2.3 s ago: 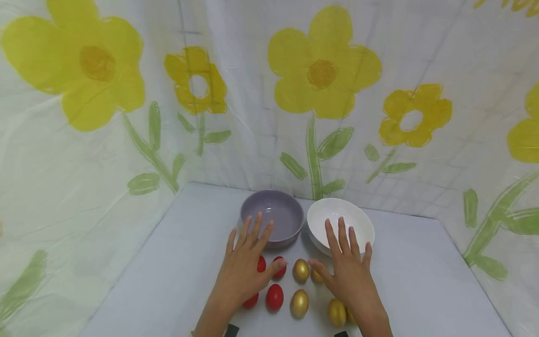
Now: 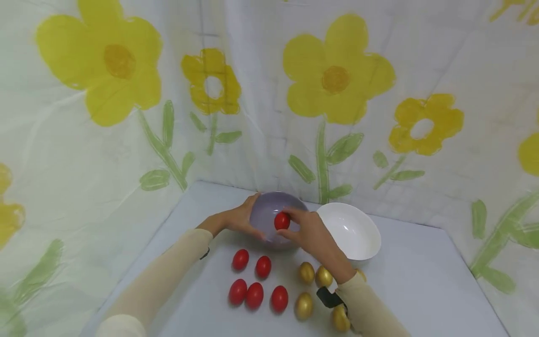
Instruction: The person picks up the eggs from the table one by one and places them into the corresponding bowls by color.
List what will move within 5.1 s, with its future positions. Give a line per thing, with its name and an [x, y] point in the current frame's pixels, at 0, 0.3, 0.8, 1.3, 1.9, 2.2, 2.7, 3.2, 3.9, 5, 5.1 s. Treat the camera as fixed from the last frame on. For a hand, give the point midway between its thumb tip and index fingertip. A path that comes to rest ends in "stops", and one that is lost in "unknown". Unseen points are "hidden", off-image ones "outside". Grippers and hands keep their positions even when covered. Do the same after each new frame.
red egg: [282, 221] [272, 210] [268, 212] [270, 212] [282, 225] stops
red egg: [279, 299] [279, 299] [279, 299] [279, 299] [279, 299] [279, 299] [279, 299] [279, 284] [276, 201] [275, 215] [275, 215]
right hand: [275, 226] [267, 211] [264, 213] [266, 209] [291, 203] [285, 245] [273, 302] [273, 287] [272, 203] [271, 217] [272, 216]

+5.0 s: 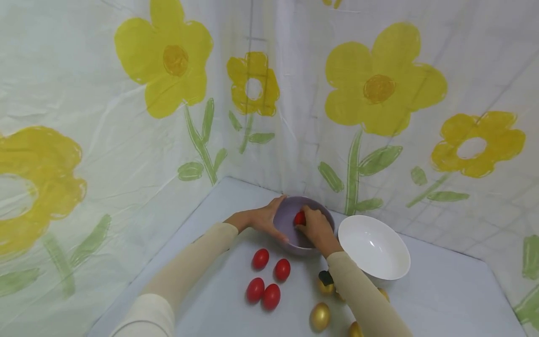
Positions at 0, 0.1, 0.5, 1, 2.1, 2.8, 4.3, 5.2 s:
red egg: [271, 297] [271, 297] [271, 297] [271, 297] [272, 296] [294, 243] [293, 214] [293, 216]
right hand: [296, 220] [296, 219] [300, 200] [294, 202] [266, 296] [286, 243] [288, 215] [298, 179]

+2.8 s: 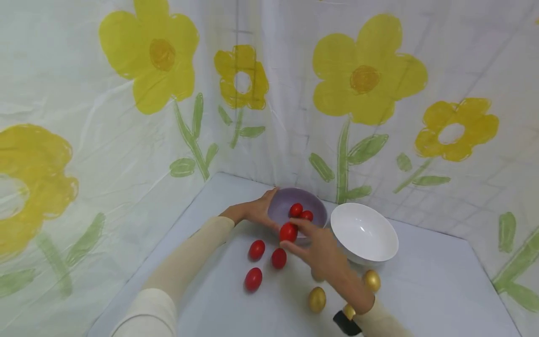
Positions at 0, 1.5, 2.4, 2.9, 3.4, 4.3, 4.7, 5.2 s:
red egg: [288, 233] [286, 206] stops
red egg: [279, 258] [279, 258] [279, 258] [279, 258] [279, 258] [279, 259] [294, 232] [290, 191]
right hand: [281, 233] [281, 207] [290, 171] [284, 218] [275, 255] [274, 259] [287, 236] [286, 194]

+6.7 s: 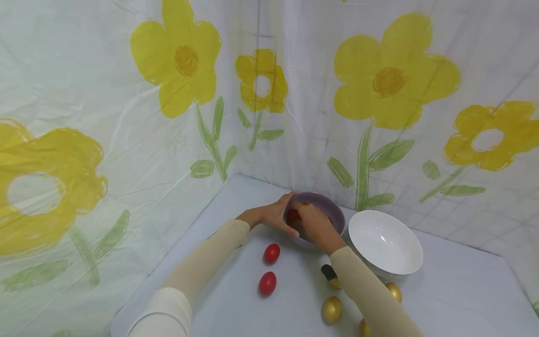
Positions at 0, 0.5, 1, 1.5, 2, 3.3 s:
red egg: [267, 284] [267, 284] [267, 284] [267, 284] [270, 280] [303, 221]
right hand: [290, 214] [309, 188] [285, 229] [263, 277] [265, 278] [300, 224]

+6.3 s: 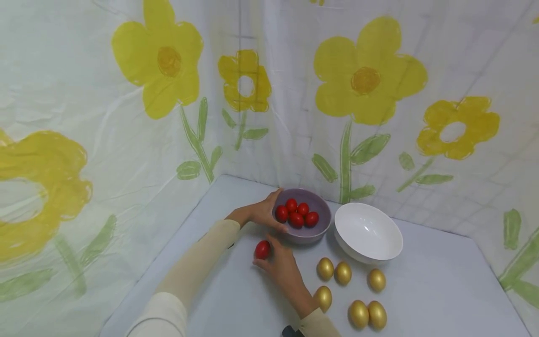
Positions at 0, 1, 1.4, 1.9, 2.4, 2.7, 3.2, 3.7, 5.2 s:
red egg: [262, 249] [298, 228] [308, 221] [304, 227] [303, 229] [303, 229] [303, 229] [308, 226] [308, 226]
left hand: [282, 208] [282, 209] [281, 209] [281, 209] [281, 209] [281, 209] [282, 209] [282, 209] [301, 219]
right hand: [257, 248] [292, 230] [304, 226] [304, 230] [303, 229] [303, 229] [305, 228] [309, 215] [385, 237]

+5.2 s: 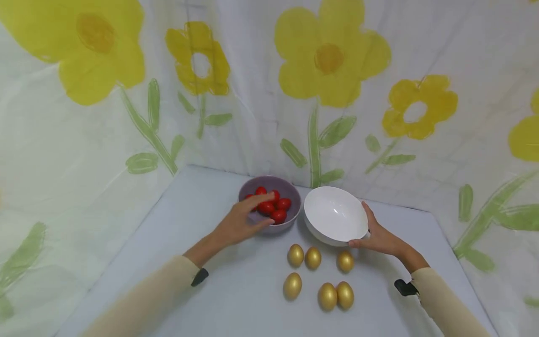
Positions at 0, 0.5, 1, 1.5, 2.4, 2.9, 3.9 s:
golden egg: [296, 255] [296, 255] [295, 253] [316, 231] [330, 204] [327, 209] [338, 215]
left hand: [270, 211] [297, 251] [297, 256] [318, 234] [328, 207] [324, 209] [328, 194]

